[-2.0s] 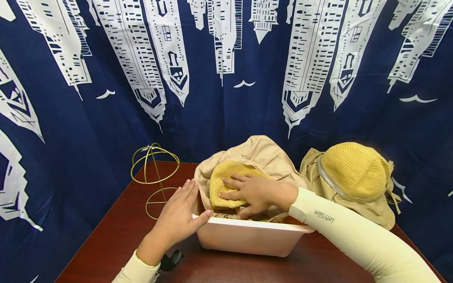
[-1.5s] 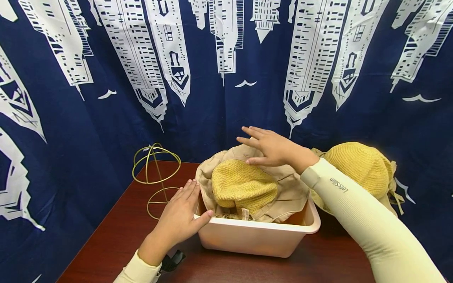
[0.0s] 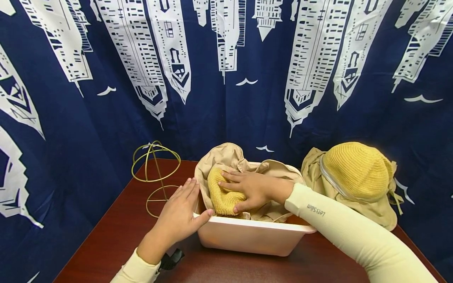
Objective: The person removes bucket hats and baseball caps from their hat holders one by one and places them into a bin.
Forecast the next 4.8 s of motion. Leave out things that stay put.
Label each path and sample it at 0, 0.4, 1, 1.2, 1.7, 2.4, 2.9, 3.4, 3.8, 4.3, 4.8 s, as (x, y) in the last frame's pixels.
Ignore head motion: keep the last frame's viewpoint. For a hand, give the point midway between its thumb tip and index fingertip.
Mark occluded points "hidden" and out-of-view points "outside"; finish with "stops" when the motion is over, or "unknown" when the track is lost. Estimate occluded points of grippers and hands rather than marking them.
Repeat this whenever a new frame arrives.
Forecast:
yellow straw bucket hat with beige brim: (242, 190) (240, 191) (245, 193) (244, 193) (245, 194) (242, 202) (250, 198) stops
right hand: (231, 197) (231, 197) (222, 163) (220, 164) (230, 184) (229, 198) (250, 176) (286, 163) (304, 169) (303, 173) (289, 176)

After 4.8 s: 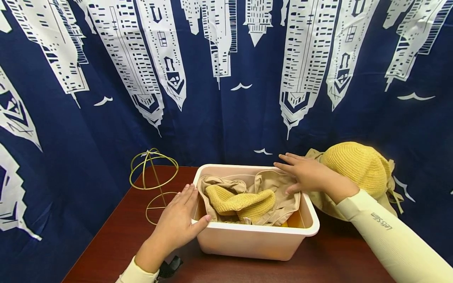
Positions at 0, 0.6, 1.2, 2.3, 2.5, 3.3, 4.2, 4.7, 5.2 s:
yellow straw bucket hat with khaki brim and gray band: (354, 175) (354, 175) (349, 183) (353, 177) (354, 177) (358, 179) (349, 179) (348, 177) (347, 170)
right hand: (285, 178) (329, 156) (349, 157) (348, 155) (348, 153) (347, 152) (344, 152) (348, 151) (352, 143)

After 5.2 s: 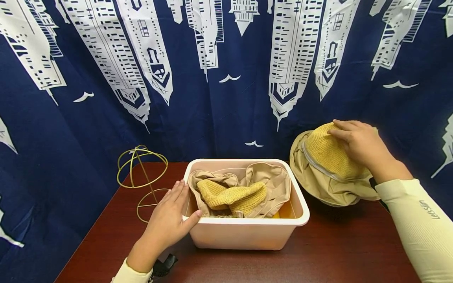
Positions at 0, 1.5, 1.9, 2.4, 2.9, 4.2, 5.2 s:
yellow straw bucket hat with khaki brim and gray band: (334, 162) (254, 160) (236, 178) (236, 179) (236, 178) (234, 180) (230, 180)
right hand: (340, 134) (257, 128) (235, 162) (227, 179) (230, 173) (224, 186) unknown

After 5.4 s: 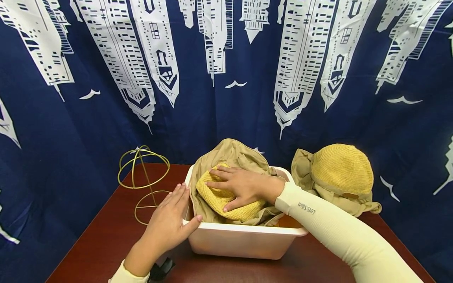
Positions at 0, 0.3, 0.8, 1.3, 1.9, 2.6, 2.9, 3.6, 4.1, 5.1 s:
yellow straw bucket hat with khaki brim and gray band: (233, 186) (232, 188) (234, 186) (237, 189) (236, 189) (235, 193) (233, 194) (235, 196) (232, 200) (238, 199)
right hand: (220, 197) (220, 202) (222, 195) (228, 158) (227, 159) (219, 193) (216, 200) (217, 203) (219, 209) (257, 189)

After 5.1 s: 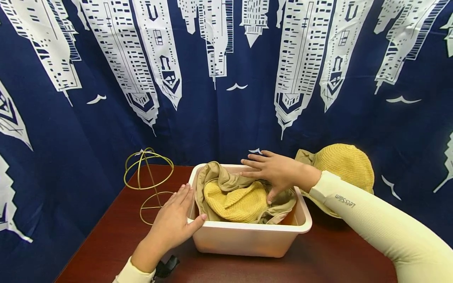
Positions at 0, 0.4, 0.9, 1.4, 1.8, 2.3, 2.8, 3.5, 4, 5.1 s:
yellow straw bucket hat with khaki brim and gray band: (240, 198) (237, 198) (234, 199) (236, 198) (237, 198) (236, 199) (238, 200) (239, 205) (239, 207) (244, 203)
right hand: (258, 189) (246, 192) (241, 198) (241, 188) (231, 178) (218, 183) (230, 192) (234, 203) (234, 208) (243, 177)

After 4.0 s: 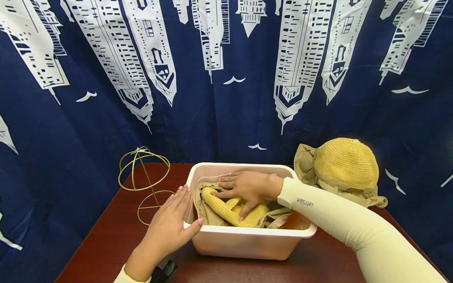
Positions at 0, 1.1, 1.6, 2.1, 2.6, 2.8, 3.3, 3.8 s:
right hand: (233, 207) (241, 176) (271, 163) (303, 163) (332, 157) (341, 154) stops

